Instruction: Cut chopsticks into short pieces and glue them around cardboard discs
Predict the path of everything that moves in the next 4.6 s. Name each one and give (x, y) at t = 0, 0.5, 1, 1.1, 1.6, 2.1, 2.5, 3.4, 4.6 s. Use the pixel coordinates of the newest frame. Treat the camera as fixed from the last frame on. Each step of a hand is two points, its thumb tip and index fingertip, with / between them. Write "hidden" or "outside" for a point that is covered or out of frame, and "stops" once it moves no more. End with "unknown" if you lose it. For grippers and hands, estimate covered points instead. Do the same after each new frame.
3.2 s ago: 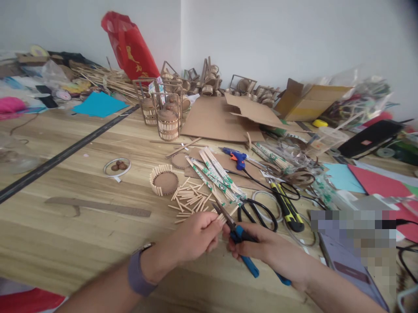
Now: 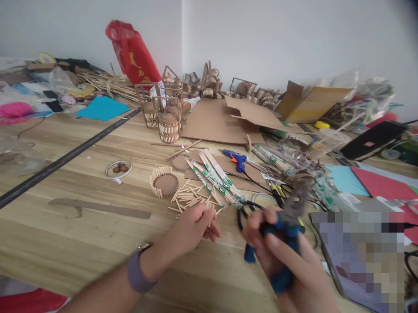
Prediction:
blue-handled pliers: (285, 228) (288, 261) outside (319, 229) (264, 200) (258, 209) (291, 217) (284, 203) (226, 231)
green-printed chopstick wrapper: (204, 179) (204, 179) (204, 179) (205, 179) (237, 201) (226, 197) (242, 212) (246, 210) (229, 259)
left hand: (217, 206)/(214, 222) (196, 192)/(199, 186) (211, 187)/(210, 195) (214, 186)/(212, 193) (227, 205)/(232, 201) (216, 205)/(221, 198) (214, 202)/(221, 195) (222, 224)/(219, 238) (199, 181)/(200, 195)

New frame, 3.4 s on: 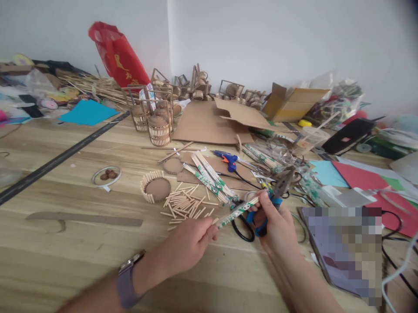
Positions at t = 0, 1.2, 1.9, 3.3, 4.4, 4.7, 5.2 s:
blue-handled pliers: (273, 201) (220, 233) (328, 161) (244, 210) (251, 171) (240, 166) (234, 169)
green-printed chopstick wrapper: (238, 210) (223, 261) hidden hidden hidden hidden hidden
wooden chopstick: hidden (199, 210) (193, 207) (236, 202) (225, 196) (251, 212) (255, 217)
wooden chopstick: hidden hidden (209, 240) (221, 252) stops
left hand: (215, 226)/(213, 240) (191, 184)/(193, 198) (193, 184)/(193, 197) (226, 226)/(232, 242) (227, 229)/(225, 247) (238, 255)/(234, 278) (241, 261)/(234, 283)
right hand: (261, 190)/(258, 203) (209, 234)/(218, 245) (315, 160)/(320, 169) (228, 207)/(235, 221) (246, 175)/(241, 170) (239, 171)/(235, 168) (233, 172)/(234, 169)

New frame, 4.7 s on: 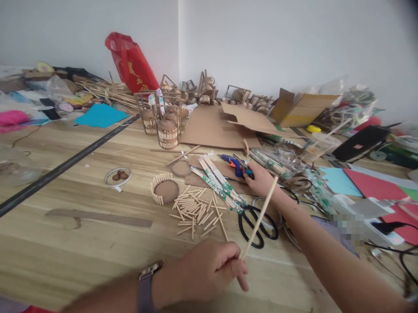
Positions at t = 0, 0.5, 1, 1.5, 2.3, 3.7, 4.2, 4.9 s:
blue-handled pliers: (247, 170) (241, 173) (264, 207) (248, 236) (238, 239) (238, 235) stops
wooden chopstick: (261, 217) (265, 223) (216, 188) (227, 194) (238, 207) (243, 202) stops
short wooden stick piece: hidden hidden (213, 216) (217, 226) (220, 235) (223, 227) stops
left hand: (248, 261)/(244, 284) (251, 267)/(244, 290) (223, 212)/(220, 225) (228, 223)/(225, 238) (228, 238)/(224, 255) (227, 229)/(225, 245) (229, 229)/(226, 247) (225, 225)/(221, 243)
right hand: (246, 176)/(242, 172) (240, 176)/(242, 174) (253, 211)/(247, 206) (247, 253)/(243, 254) (235, 257)/(232, 256) (231, 245)/(227, 247) (233, 250)/(231, 249) (227, 238)/(227, 244)

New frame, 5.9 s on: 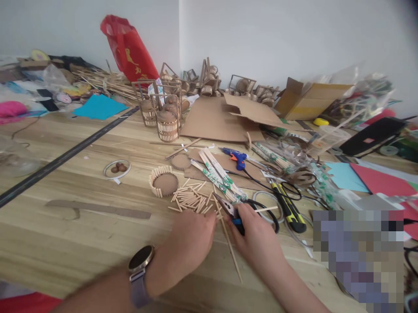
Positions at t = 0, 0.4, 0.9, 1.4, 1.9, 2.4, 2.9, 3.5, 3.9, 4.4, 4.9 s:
blue-handled pliers: (236, 217) (242, 219) (245, 223) (235, 231) (241, 225) (241, 223) (231, 231) (239, 223) (238, 226) (237, 229) (235, 229)
wooden chopstick: (260, 210) (259, 205) (258, 203) (254, 207) (219, 192) (212, 182) (218, 186) (220, 184) (231, 198) (232, 203) (231, 204)
short wooden stick piece: hidden hidden hidden hidden hidden hidden hidden (213, 206) (217, 218) stops
left hand: (210, 219)/(210, 223) (220, 222)/(213, 235) (207, 202)/(204, 212) (220, 228)/(225, 236) (227, 213)/(222, 223) (224, 203)/(222, 213) (229, 211)/(230, 221) (220, 207)/(218, 216) (224, 222)/(227, 234) (224, 229)/(226, 240) (221, 228)/(214, 246)
right hand: (227, 215)/(232, 221) (230, 215)/(236, 223) (232, 220)/(233, 224) (236, 237)/(222, 218) (222, 227)/(227, 206) (222, 224)/(228, 211) (225, 239)/(216, 234) (241, 243)/(230, 230) (243, 250)/(230, 238) (244, 257)/(228, 241) (237, 252)/(231, 246)

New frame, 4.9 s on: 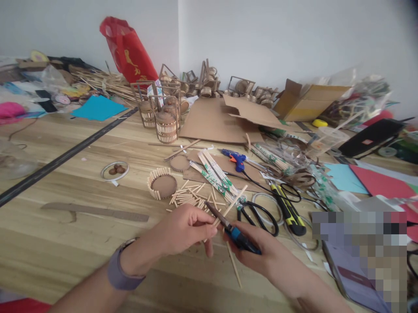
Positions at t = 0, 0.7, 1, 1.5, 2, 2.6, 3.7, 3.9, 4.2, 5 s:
blue-handled pliers: (234, 232) (232, 231) (232, 231) (241, 221) (236, 220) (228, 218) (238, 226) (230, 228) (229, 227) (241, 226)
wooden chopstick: (230, 207) (228, 205) (228, 206) (208, 175) (222, 222) (219, 220) (219, 233) (218, 228) (216, 220) (211, 200)
short wooden stick piece: (214, 223) (213, 218) (214, 219) hidden hidden hidden hidden hidden hidden (205, 206)
left hand: (219, 231)/(212, 250) (221, 221)/(215, 237) (224, 221)/(218, 236) (205, 194)/(207, 208) (215, 225)/(216, 232) (209, 225)/(213, 233) (233, 226)/(224, 240) (230, 218)/(223, 226) (233, 221)/(230, 229) (217, 208)/(216, 215)
right hand: (236, 256)/(230, 250) (234, 256)/(217, 236) (235, 259)/(223, 244) (232, 233)/(230, 231) (230, 222)/(228, 219) (228, 223)/(228, 223) (226, 228)/(219, 206) (217, 234)/(220, 208) (217, 232)/(220, 206) (237, 235)/(234, 240)

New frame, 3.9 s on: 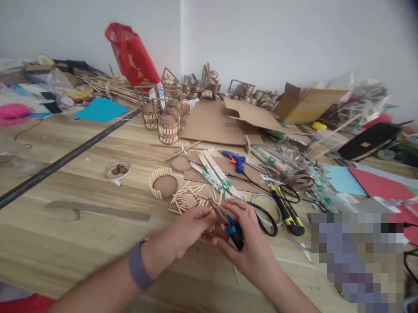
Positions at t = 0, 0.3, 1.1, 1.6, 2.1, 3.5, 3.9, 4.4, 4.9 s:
blue-handled pliers: (230, 227) (229, 226) (241, 225) (236, 228) (235, 230) (234, 228) (240, 218) (234, 218) (227, 218)
wooden chopstick: (218, 226) (216, 219) (211, 200) (224, 212) (226, 213) (227, 211) (216, 194) (221, 221) (225, 224)
short wooden stick piece: hidden hidden (206, 205) (215, 219) (217, 221) (217, 216) hidden hidden hidden
left hand: (229, 216)/(223, 225) (233, 220)/(230, 228) (217, 207)/(216, 214) (227, 225)/(221, 235) (226, 228)/(223, 240) (222, 218)/(217, 234) (212, 204)/(210, 221) (215, 226)/(216, 234) unknown
right hand: (217, 232)/(220, 207) (217, 231)/(220, 206) (236, 233)/(233, 238) (233, 243)/(227, 243) (234, 248)/(229, 245) (227, 242)/(224, 241) (233, 227)/(229, 222) (230, 221)/(227, 216) (226, 222)/(227, 224)

